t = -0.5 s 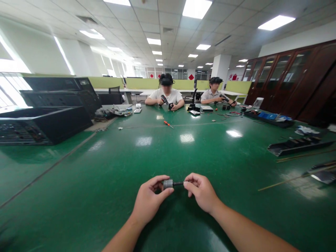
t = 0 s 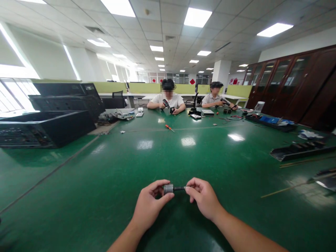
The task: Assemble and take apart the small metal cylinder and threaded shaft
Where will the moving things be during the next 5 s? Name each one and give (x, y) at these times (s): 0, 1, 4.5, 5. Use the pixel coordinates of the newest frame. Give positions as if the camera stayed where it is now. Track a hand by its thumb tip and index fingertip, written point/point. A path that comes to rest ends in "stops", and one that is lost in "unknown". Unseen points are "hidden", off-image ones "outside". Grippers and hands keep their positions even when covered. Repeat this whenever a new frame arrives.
right hand: (186, 188)/(186, 191) (188, 187)/(188, 190) (189, 182)/(180, 192) (189, 183)/(180, 193)

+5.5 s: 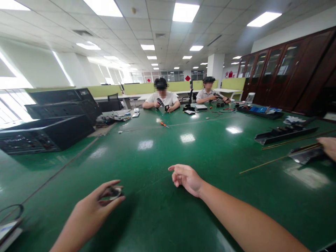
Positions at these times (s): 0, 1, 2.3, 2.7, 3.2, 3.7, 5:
right hand: (175, 170)/(170, 170) (175, 184)/(172, 179) (173, 179)/(173, 178) stops

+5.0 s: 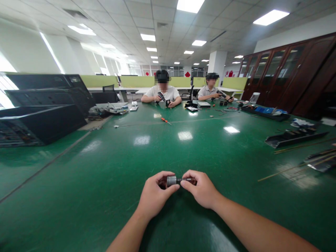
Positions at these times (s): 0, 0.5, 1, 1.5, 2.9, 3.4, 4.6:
small coil spring: (185, 180) (185, 179) (184, 178) (184, 178) (185, 176) (185, 175) (187, 173)
right hand: (182, 183)/(183, 184) (183, 183)/(183, 184) (183, 182)/(182, 181) (183, 181)/(182, 181) (185, 178)/(184, 178) (185, 178)/(184, 177) (186, 176)/(185, 175)

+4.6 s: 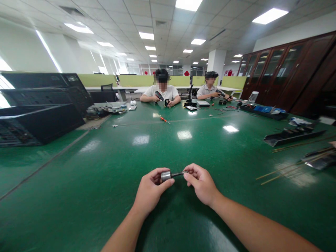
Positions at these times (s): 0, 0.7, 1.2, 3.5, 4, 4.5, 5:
metal cylinder with threaded shaft: (167, 176) (166, 175) (164, 172) outside outside (71, 228) (172, 185)
left hand: (174, 180)/(171, 171) (173, 180)/(169, 170) (169, 175)/(165, 168) unknown
right hand: (184, 174)/(183, 174) (185, 174)/(183, 174) (187, 170)/(186, 170) (177, 202)/(166, 199) (177, 207)/(166, 201) (177, 196)/(171, 187) (183, 190)/(177, 175)

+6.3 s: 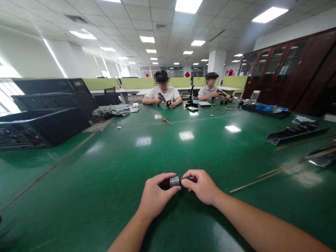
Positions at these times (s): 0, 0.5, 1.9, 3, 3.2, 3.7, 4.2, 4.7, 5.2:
metal cylinder with threaded shaft: (175, 181) (175, 181) (173, 179) (172, 177) (172, 177) (170, 177) stops
left hand: (178, 187)/(177, 176) (178, 186)/(176, 176) (177, 183)/(174, 174) (176, 181)/(172, 173) (175, 181)/(172, 172) (174, 180)/(171, 172) stops
right hand: (182, 182)/(182, 184) (183, 182)/(183, 183) (183, 181)/(184, 182) (185, 177)/(186, 181) (185, 177)/(185, 181) (185, 176)/(185, 180) (185, 174)/(186, 179) stops

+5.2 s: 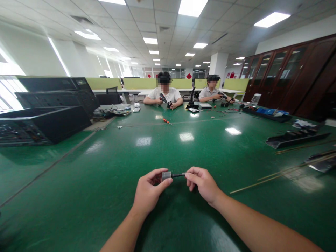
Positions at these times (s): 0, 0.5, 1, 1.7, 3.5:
metal cylinder with threaded shaft: (168, 175) (168, 175) (167, 174) (167, 174) outside
left hand: (172, 179)/(169, 171) (172, 179)/(169, 171) (172, 179)/(168, 171) (171, 179)/(166, 172) outside/(129, 212)
right hand: (185, 173)/(187, 179) (185, 173)/(187, 179) (186, 173)/(187, 179) (183, 177)/(185, 182) (183, 194)/(174, 198)

